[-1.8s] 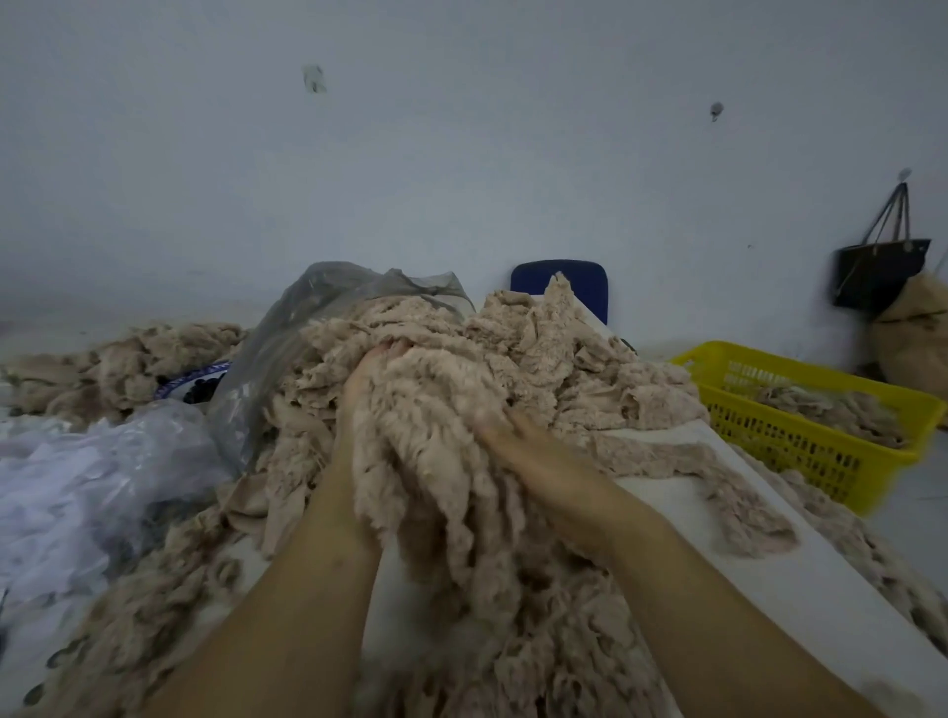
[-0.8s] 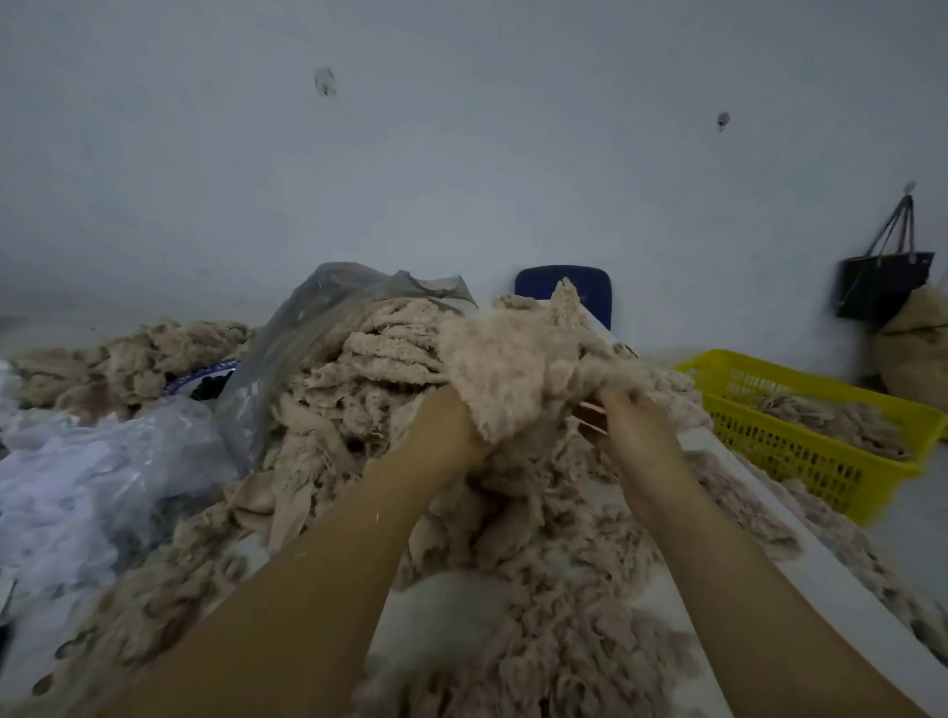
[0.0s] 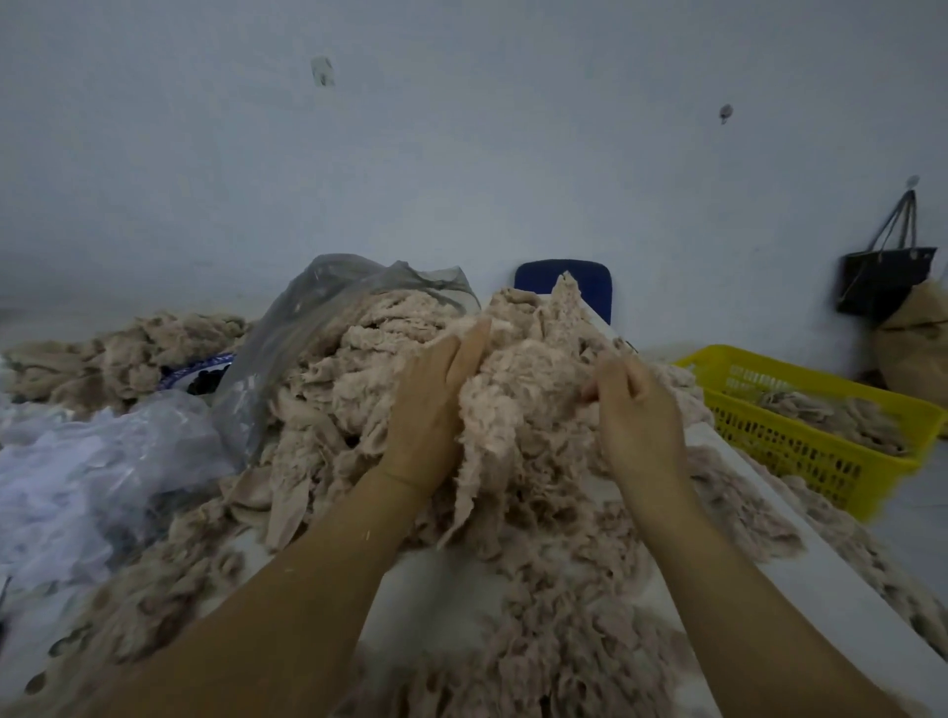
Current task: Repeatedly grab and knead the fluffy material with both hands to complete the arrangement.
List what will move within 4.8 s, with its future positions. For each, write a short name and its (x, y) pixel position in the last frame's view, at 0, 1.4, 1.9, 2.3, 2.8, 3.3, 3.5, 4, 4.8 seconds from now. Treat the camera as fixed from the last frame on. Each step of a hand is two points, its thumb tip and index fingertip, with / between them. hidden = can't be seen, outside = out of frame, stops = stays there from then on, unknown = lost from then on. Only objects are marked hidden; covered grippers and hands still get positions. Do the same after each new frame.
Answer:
bunch of fluffy beige fabric strips: (518, 407) hidden (526, 349) (550, 404) (578, 469) (561, 487) (569, 483) (523, 469) (513, 459)

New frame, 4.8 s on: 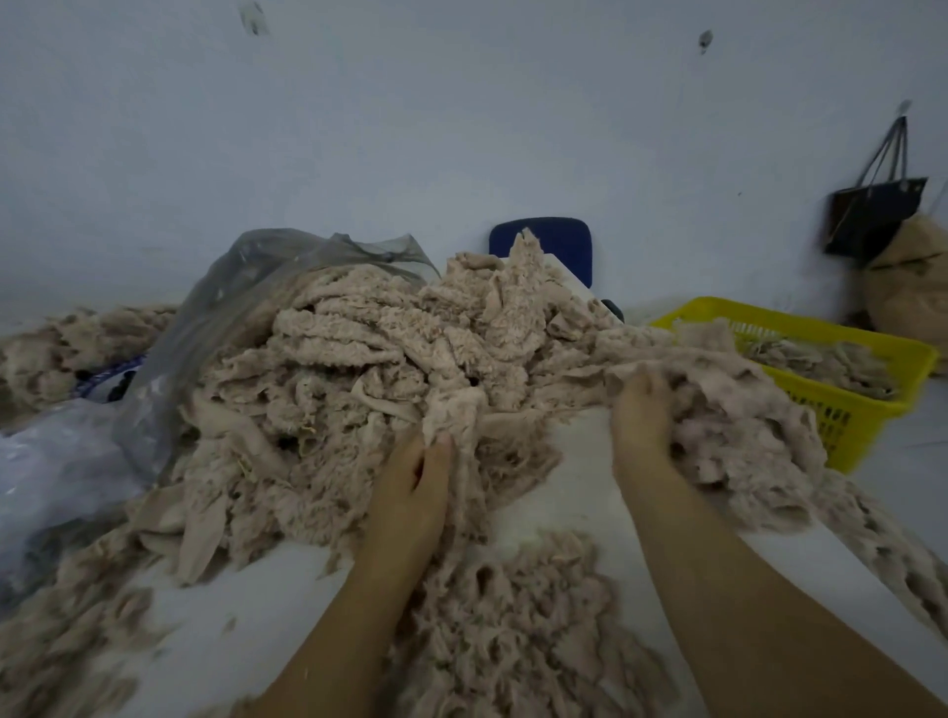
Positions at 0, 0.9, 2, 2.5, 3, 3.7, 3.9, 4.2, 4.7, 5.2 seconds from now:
bunch of fluffy beige fabric strips: (467, 452) (466, 449) (353, 447) (315, 457) (381, 454) (411, 461) (422, 444) (433, 487) (445, 464) (412, 466)
left hand: (441, 432)/(463, 436) (459, 405)/(498, 436) (334, 409)/(387, 432) unknown
right hand: (637, 371)/(627, 368) (475, 375)/(463, 384) (333, 472)/(347, 490) (517, 387)/(527, 428) (436, 414)/(425, 425) (551, 382)/(529, 380) (493, 375)/(474, 369) (380, 457)/(424, 494) (443, 366)/(432, 374) (452, 351)/(449, 433)

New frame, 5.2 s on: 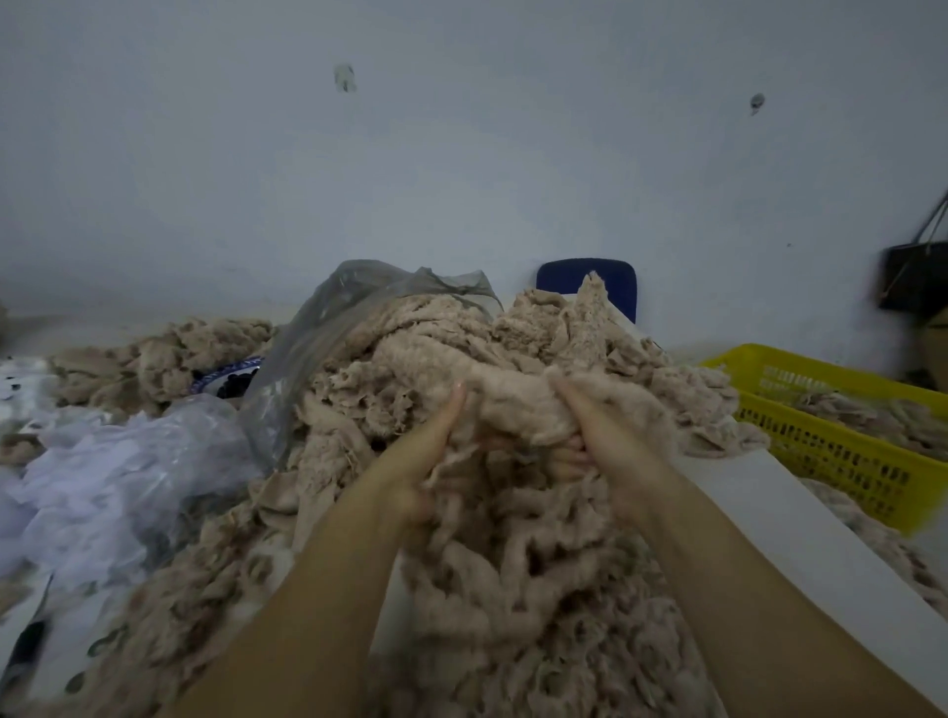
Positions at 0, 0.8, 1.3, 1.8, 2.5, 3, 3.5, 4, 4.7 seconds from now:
bunch of fluffy beige fabric strips: (511, 466) (514, 460) (483, 441) (510, 463) (490, 451) (490, 434) (528, 436) (478, 433) (457, 434)
left hand: (472, 380)/(507, 425) (410, 370)/(458, 384) (457, 367)/(497, 393) (329, 383)/(368, 374) (488, 368)/(507, 378) (408, 370)/(407, 377) (534, 353)/(494, 370) (374, 284)/(409, 298) (278, 308)/(275, 324)
right hand: (549, 372)/(547, 439) (653, 415)/(626, 443) (520, 389)/(493, 406) (699, 416)/(681, 402) (526, 404)/(566, 442) (590, 355)/(579, 350) (573, 344)/(553, 347) (551, 453)/(559, 481) (657, 485)/(654, 490)

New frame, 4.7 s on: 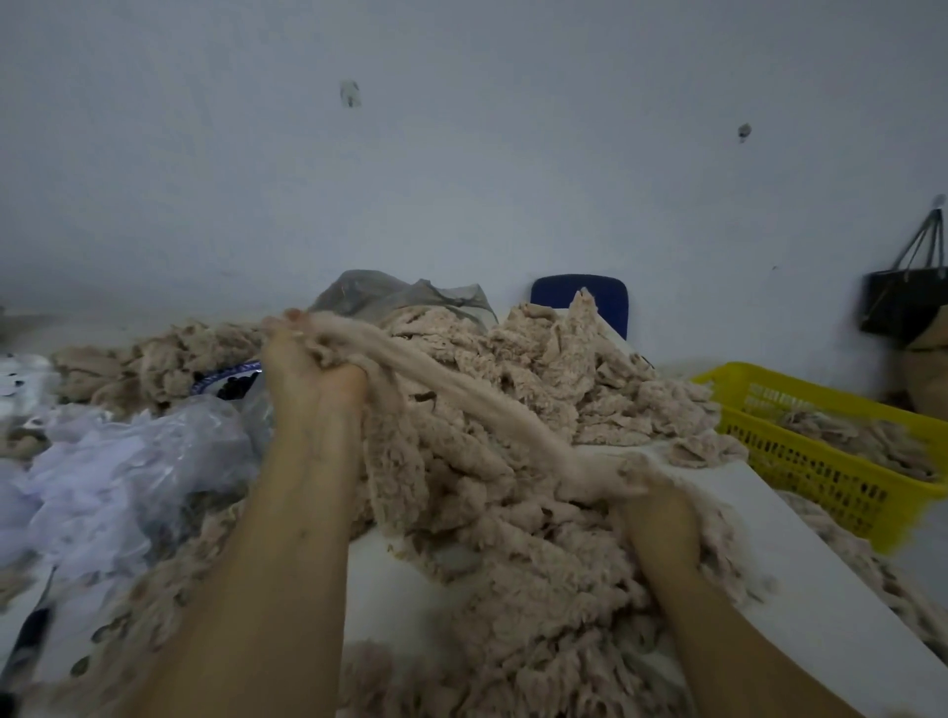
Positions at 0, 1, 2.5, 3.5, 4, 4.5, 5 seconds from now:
bunch of fluffy beige fabric strips: (452, 437) (512, 470) (491, 450) (511, 500) (529, 493) (507, 511) (495, 534)
left hand: (289, 313)/(287, 328) (407, 389)/(408, 398) (418, 426)/(422, 438) (348, 442)/(344, 469) (456, 440)/(465, 462) (364, 417)/(375, 438) (315, 483)/(337, 464)
right hand: (640, 492)/(637, 496) (598, 391)/(587, 398) (557, 379)/(566, 405) (685, 455)/(673, 489) (689, 420)/(650, 443) (616, 458)/(600, 483) (696, 451)/(671, 486)

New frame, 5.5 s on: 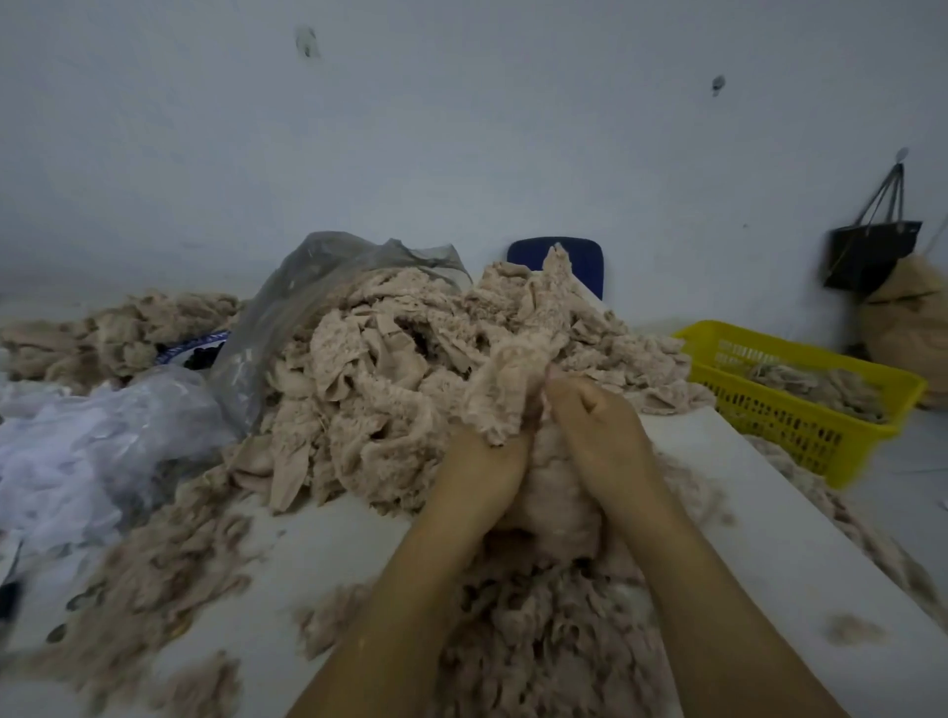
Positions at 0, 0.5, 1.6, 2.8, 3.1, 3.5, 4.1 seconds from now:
bunch of fluffy beige fabric strips: (526, 444) (465, 453) (453, 475) (430, 455) (418, 468) (518, 461) (464, 494)
left hand: (532, 399)/(520, 379) (345, 361)/(410, 374) (308, 399)/(308, 407) (340, 342)/(358, 383) (330, 351)/(355, 384) (440, 377)/(474, 387) (440, 398)/(445, 414)
right hand: (547, 368)/(569, 426) (615, 437)/(603, 413) (627, 354)/(603, 354) (548, 452)/(528, 441) (625, 457)/(652, 443) (565, 317)/(556, 340) (474, 419)/(473, 431)

